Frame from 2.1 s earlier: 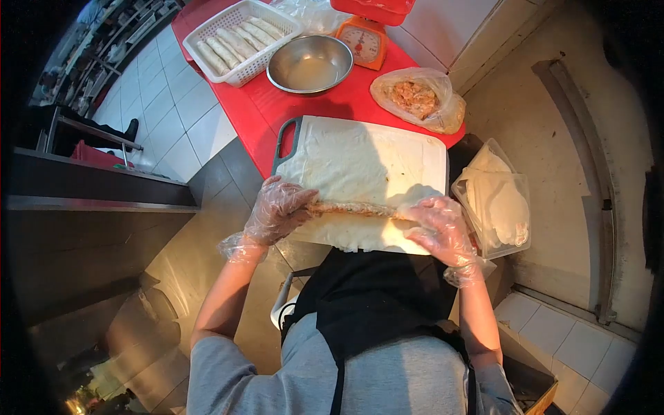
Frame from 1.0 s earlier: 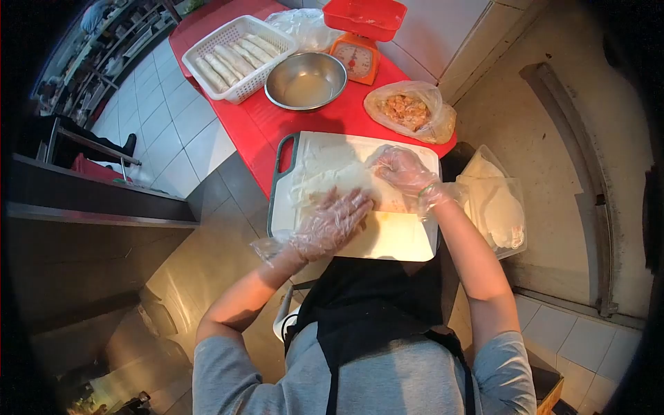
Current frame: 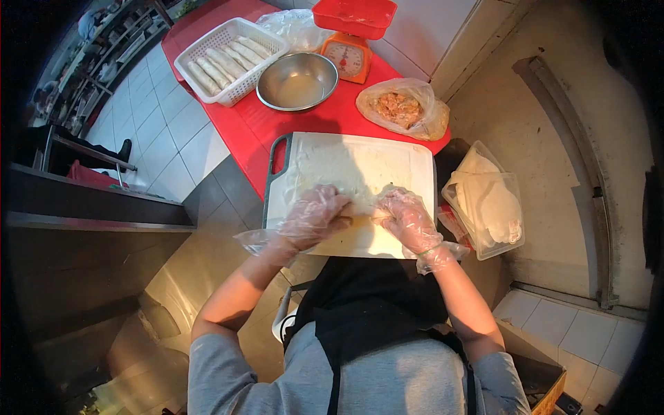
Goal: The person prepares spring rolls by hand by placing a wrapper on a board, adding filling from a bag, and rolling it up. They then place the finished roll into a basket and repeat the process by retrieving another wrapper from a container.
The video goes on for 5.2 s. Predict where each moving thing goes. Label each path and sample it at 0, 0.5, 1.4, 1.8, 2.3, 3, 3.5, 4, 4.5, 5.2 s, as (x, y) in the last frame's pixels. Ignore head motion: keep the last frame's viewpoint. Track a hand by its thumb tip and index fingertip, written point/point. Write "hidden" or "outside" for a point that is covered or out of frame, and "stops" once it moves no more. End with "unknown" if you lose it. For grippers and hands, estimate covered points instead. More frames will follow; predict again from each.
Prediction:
spring roll wrapper with filling: (358, 202) (354, 203) (368, 205) (362, 205) (353, 196) (368, 199) (352, 197) (351, 197) (351, 197) (348, 191)
left hand: (345, 219)/(349, 199) (333, 218)/(335, 205) (359, 223)/(358, 212) (344, 221)/(343, 210) (360, 215)/(364, 188) (361, 210)/(364, 196) (333, 231)/(339, 201) (294, 203)/(287, 194) (344, 239)/(352, 210) (301, 204)/(307, 163)
right hand: (382, 221)/(379, 203) (378, 223)/(378, 208) (385, 222)/(389, 207) (379, 224)/(382, 208) (374, 225)/(374, 193) (389, 215)/(387, 200) (370, 225)/(364, 201) (327, 211)/(321, 189) (364, 224)/(358, 202) (364, 209)/(360, 191)

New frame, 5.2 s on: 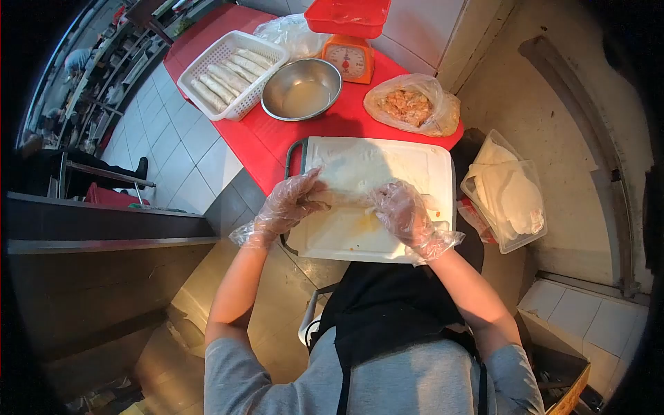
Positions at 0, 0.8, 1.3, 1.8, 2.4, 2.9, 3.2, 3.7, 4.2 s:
left hand: (318, 212)/(319, 171) (332, 208)/(334, 185) (314, 210)/(312, 182) (306, 197)/(311, 190) (315, 192)/(286, 177) (321, 199)/(301, 173) (326, 207)/(320, 183) (317, 197)/(303, 177) (314, 195)/(307, 183)
right hand: (381, 213)/(375, 195) (387, 203)/(385, 186) (347, 206)/(344, 185) (331, 204)/(328, 195) (334, 208)/(324, 191) (334, 209)/(324, 197) (346, 186)/(337, 185) (332, 203)/(332, 187) (327, 206)/(329, 194)

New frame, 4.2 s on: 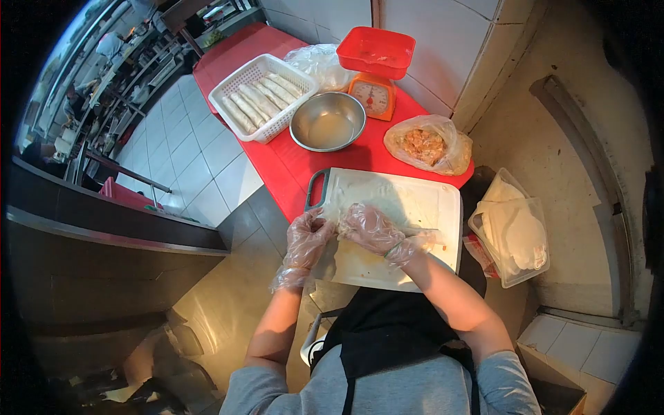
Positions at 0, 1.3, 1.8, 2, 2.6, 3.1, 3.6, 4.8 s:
spring roll wrapper with filling: (384, 226) (385, 224) (384, 224) (387, 224) (387, 222) (392, 221) (400, 221) (375, 221)
left hand: (333, 223)/(326, 210) (350, 239)/(356, 208) (342, 237)/(345, 198) (344, 227)/(351, 208) (350, 229)/(358, 212) (345, 216)/(352, 207) (350, 203)/(360, 191) (345, 227)/(354, 208)
right hand: (344, 233)/(346, 223) (357, 208)/(358, 192) (363, 243)/(355, 215) (368, 229)/(362, 214) (360, 223)/(357, 213) (367, 229)/(353, 216) (369, 226)/(356, 214) (302, 140)/(307, 137)

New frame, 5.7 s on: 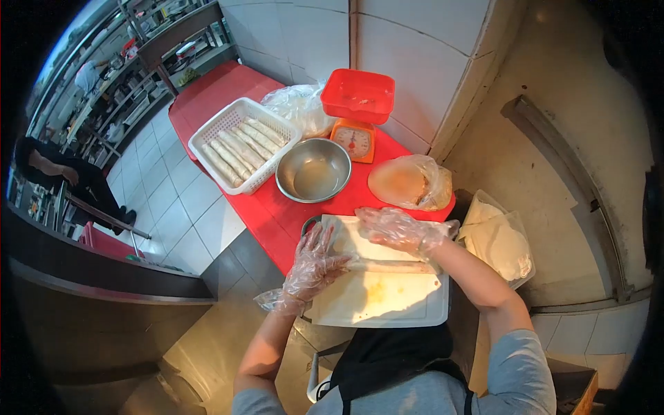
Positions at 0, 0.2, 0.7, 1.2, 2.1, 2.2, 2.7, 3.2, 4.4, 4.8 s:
spring roll wrapper with filling: (380, 266) (380, 263) (380, 257) (383, 256) (382, 251) (393, 252) (392, 251) (382, 240) (379, 244) (382, 231)
left hand: (340, 276)/(346, 259) (343, 275)/(351, 255) (349, 267)/(355, 250) (342, 261)/(351, 250) (352, 264)/(358, 248) (349, 262)/(356, 247) (367, 269)/(371, 247) (369, 253)/(378, 232) (361, 258)/(365, 242) (364, 248)/(372, 231)
right hand: (370, 245)/(358, 224) (404, 260)/(397, 236) (387, 259)/(388, 254) (385, 262)/(384, 256) (391, 255)/(393, 253) (362, 259)/(357, 256) (411, 260)/(408, 248) (389, 250)/(384, 241) (392, 251)/(390, 244) (392, 238)/(393, 235)

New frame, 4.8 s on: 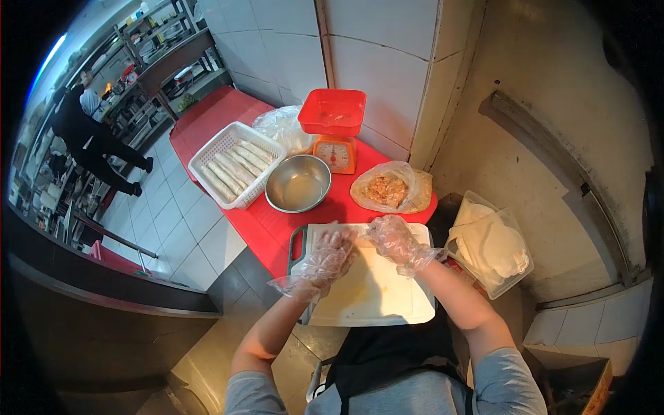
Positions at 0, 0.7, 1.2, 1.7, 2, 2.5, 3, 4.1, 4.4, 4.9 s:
spring roll wrapper with filling: (362, 234) (359, 232) (357, 237) (360, 238) (376, 241) (375, 264) (419, 258) (428, 270) stops
left hand: (347, 252)/(352, 235) (344, 243)/(352, 218) (335, 248)/(338, 220) (333, 238)/(341, 219) (331, 238)/(341, 216) (388, 262)/(379, 220) (440, 264)/(436, 251) (450, 279)/(445, 240) (457, 294)/(454, 239) (453, 294)/(447, 233)
right hand: (373, 240)/(374, 237) (380, 240)/(372, 223) (386, 247)/(378, 217) (384, 247)/(377, 219) (355, 289)/(343, 254) (376, 248)/(366, 241) (441, 272)/(447, 246) (429, 304)/(431, 277) (422, 300)/(427, 269) (423, 298)/(427, 272)

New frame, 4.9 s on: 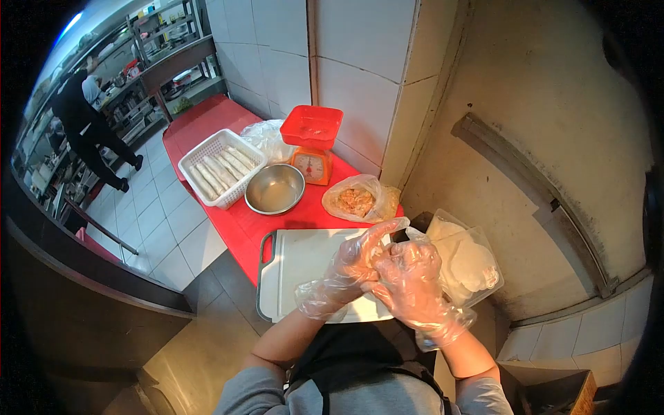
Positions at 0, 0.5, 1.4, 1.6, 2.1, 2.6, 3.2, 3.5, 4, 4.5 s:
spring roll wrapper with filling: (378, 259) (380, 260) (376, 256) (366, 251) (395, 269) (401, 280) (395, 289) (355, 274) (323, 266) (322, 262)
left hand: (399, 281)/(395, 228) (404, 270)/(397, 224) (396, 285)/(391, 225) (395, 257)/(387, 214) (374, 245)/(380, 228) (381, 250)/(390, 228) (380, 270)/(393, 247) (343, 300)/(354, 275) (351, 277)/(342, 252) (316, 271)/(315, 258)
right hand: (372, 286)/(376, 261) (388, 283)/(380, 262) (371, 285)/(373, 256) (408, 273)/(391, 225) (380, 259)/(377, 262) (399, 282)/(375, 281) (393, 283)/(369, 281) (383, 234)/(379, 222) (353, 267)/(344, 251) (326, 266)/(322, 258)

